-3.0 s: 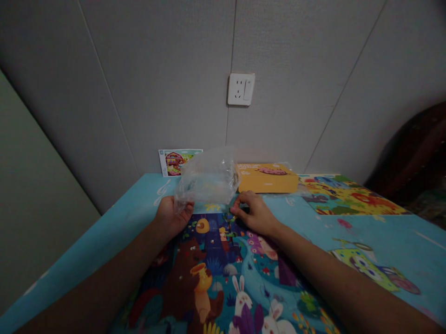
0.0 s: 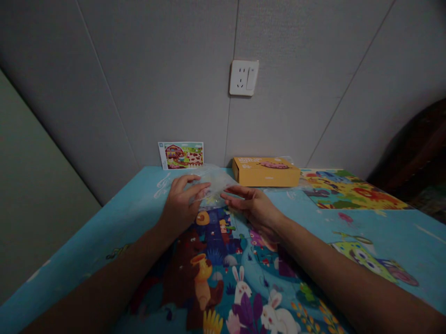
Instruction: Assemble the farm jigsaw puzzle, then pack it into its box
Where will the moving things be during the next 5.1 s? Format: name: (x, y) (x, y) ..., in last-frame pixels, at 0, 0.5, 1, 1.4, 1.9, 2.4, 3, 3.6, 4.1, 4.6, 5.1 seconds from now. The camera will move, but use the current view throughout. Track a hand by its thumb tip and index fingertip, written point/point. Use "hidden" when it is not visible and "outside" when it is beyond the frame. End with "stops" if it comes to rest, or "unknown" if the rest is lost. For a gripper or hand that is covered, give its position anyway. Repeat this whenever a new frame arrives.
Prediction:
stack of pink and blue puzzle pieces: hidden hidden (250, 197) (246, 201) (226, 211) (225, 213) (224, 214) (224, 213) (222, 207) (226, 213) (236, 231)
left hand: (203, 189)/(209, 184) (193, 200)/(209, 182) (236, 256)/(247, 228) (231, 227)/(233, 204) (228, 214)/(229, 209) (227, 215)/(226, 215) (227, 215)/(227, 215) (227, 215)/(228, 214) (224, 204)/(225, 206) (229, 210)/(229, 207) (238, 228)/(243, 219)
right hand: (229, 201)/(227, 190) (257, 224)/(253, 204) (252, 201)/(254, 202) (250, 200)/(251, 199) (233, 221)/(236, 213) (258, 238)/(256, 220) (258, 219)/(262, 219) (256, 217)/(264, 215) (239, 203)/(247, 205) (233, 193)/(232, 200) (257, 181)/(253, 205)

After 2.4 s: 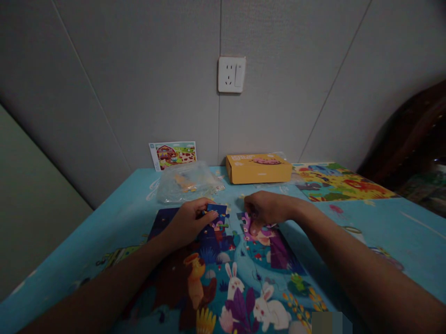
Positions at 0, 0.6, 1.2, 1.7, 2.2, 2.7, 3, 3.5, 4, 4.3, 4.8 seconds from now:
stack of pink and blue puzzle pieces: (217, 212) (216, 212) (216, 212) (213, 205) (218, 212) (227, 229) (214, 213) (208, 203) (208, 209) (202, 204) (211, 210)
left hand: (218, 214)/(219, 214) (219, 214)/(219, 214) (218, 213)/(220, 213) (215, 203)/(217, 205) (220, 208)/(221, 206) (229, 226)/(234, 217) (218, 208)/(223, 206) (218, 206)/(212, 195) (208, 198)/(213, 199) (203, 196)/(205, 193) (215, 205)/(218, 201)
right hand: (251, 234)/(249, 216) (249, 216)/(253, 216) (247, 214)/(255, 211) (229, 201)/(237, 203) (223, 191)/(223, 198) (244, 178)/(243, 202) (224, 205)/(229, 218) (219, 206)/(214, 183) (224, 203)/(217, 202) (225, 204)/(213, 202) (218, 204)/(224, 211)

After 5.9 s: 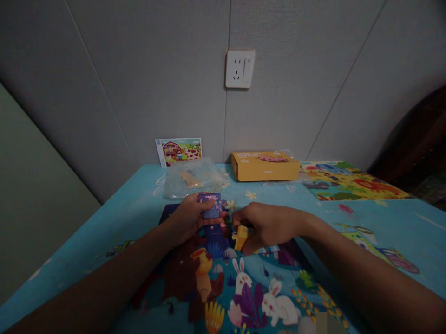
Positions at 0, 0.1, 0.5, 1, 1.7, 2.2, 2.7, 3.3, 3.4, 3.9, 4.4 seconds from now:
forest animal jigsaw puzzle: (222, 264) (222, 264) (222, 264) (217, 271) (215, 272) (215, 274) (227, 270) (229, 271) (228, 271) (227, 281) (227, 281)
stack of pink and blue puzzle pieces: (210, 205) (211, 205) (212, 206) (190, 186) (189, 186) (181, 190) stops
orange-backed puzzle piece: (240, 237) (237, 220) (215, 207) hidden hidden hidden hidden hidden hidden hidden hidden
stack of dark blue puzzle pieces: hidden hidden hidden hidden hidden hidden hidden (220, 208) (220, 206) (225, 202) (233, 203)
left hand: (216, 202)/(219, 199) (218, 201)/(221, 199) (219, 200)/(218, 198) (191, 180)/(190, 169) (203, 184)/(195, 171) (211, 207)/(213, 202) (212, 202)/(210, 205) (216, 198)/(210, 200) (217, 198)/(211, 199) (218, 202)/(212, 195) (246, 231)/(236, 219)
right hand: (246, 253)/(243, 236) (235, 233)/(237, 224) (224, 205)/(216, 196) (216, 235)/(220, 198) (220, 214)/(221, 205) (220, 222)/(224, 215) (227, 208)/(229, 209) (222, 197)/(222, 204) (222, 195)/(223, 203) (232, 182)/(231, 190) (236, 181)/(235, 188)

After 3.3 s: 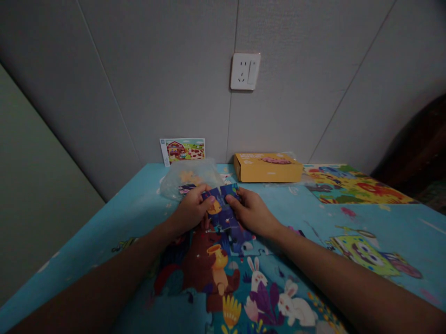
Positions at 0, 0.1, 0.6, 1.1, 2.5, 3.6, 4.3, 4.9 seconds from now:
forest animal jigsaw puzzle: (231, 269) (231, 269) (226, 279) stops
stack of dark blue puzzle pieces: (223, 208) (223, 206) (228, 202) (236, 203) (198, 192) (202, 188) (206, 202) (207, 197)
left hand: (220, 198)/(214, 200) (220, 198)/(214, 198) (221, 201)/(215, 195) (248, 231)/(238, 219) (210, 190)/(205, 188) (205, 181)/(205, 185) (216, 195)/(217, 197) (218, 196)/(214, 195)
right hand: (225, 197)/(225, 203) (225, 195)/(226, 203) (236, 183)/(234, 191) (239, 181)/(238, 188) (236, 184)/(243, 199) (215, 255)/(225, 228) (218, 234)/(229, 225) (224, 209)/(233, 212)

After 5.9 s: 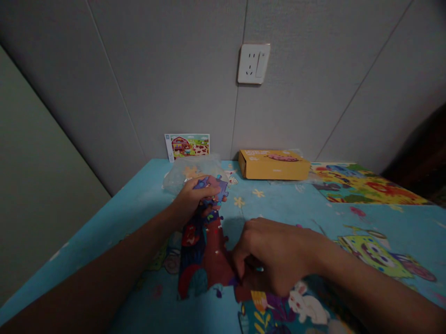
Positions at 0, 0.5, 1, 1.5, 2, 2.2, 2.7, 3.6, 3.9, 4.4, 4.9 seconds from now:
forest animal jigsaw puzzle: (236, 283) (242, 278) (242, 278) (242, 278) (242, 278) (241, 282) (242, 285) (247, 275) (247, 275) (249, 275) (274, 293)
stack of dark blue puzzle pieces: (213, 190) (208, 215) (195, 183) (196, 181) (190, 177) stops
left hand: (222, 188)/(217, 188) (217, 225)/(216, 221) (196, 182)/(197, 168) (197, 188)/(203, 174) (204, 205)/(213, 214) (203, 197)/(210, 201) (216, 216)/(216, 201) (217, 231)/(220, 209) (227, 223)/(218, 220) (223, 219)/(221, 215) (227, 204)/(222, 197)
right hand: (254, 282)/(245, 287) (226, 227)/(222, 221) (226, 221)/(220, 216) (223, 250)/(209, 242) (224, 255)/(209, 250) (226, 249)/(214, 246) (226, 214)/(226, 215) (231, 206)/(229, 209) (230, 203)/(228, 207) (234, 200)/(232, 205) (230, 197)/(230, 204)

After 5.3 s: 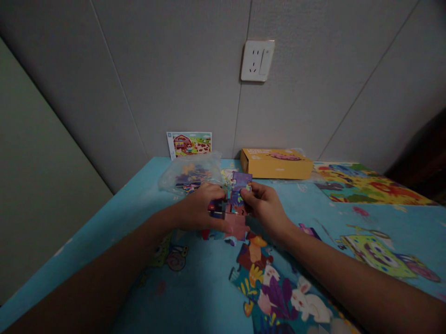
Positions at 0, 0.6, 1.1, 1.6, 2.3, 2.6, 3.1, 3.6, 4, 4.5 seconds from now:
bunch of purple and brown puzzle pieces: (239, 196) (248, 184) (239, 190) (235, 183) (244, 188) (240, 193) (232, 198) (245, 190) stops
red and dark blue puzzle pieces: (215, 218) (212, 224) (210, 222) (210, 222) (211, 215) (214, 209) (213, 204) stops
left hand: (231, 231)/(228, 208) (227, 210)/(216, 216) (229, 192)/(221, 199) (219, 186)/(215, 188) (219, 235)/(219, 205) (218, 223)/(215, 212) (226, 213)/(228, 203) (217, 220)/(223, 202) (219, 221)/(224, 206) (221, 223)/(225, 196)
right hand: (237, 190)/(239, 196) (248, 180)/(250, 188) (239, 186)/(242, 192) (247, 183)/(250, 200) (242, 184)/(247, 197) (238, 187)/(244, 200) (231, 195)/(235, 199) (243, 184)/(246, 191) stops

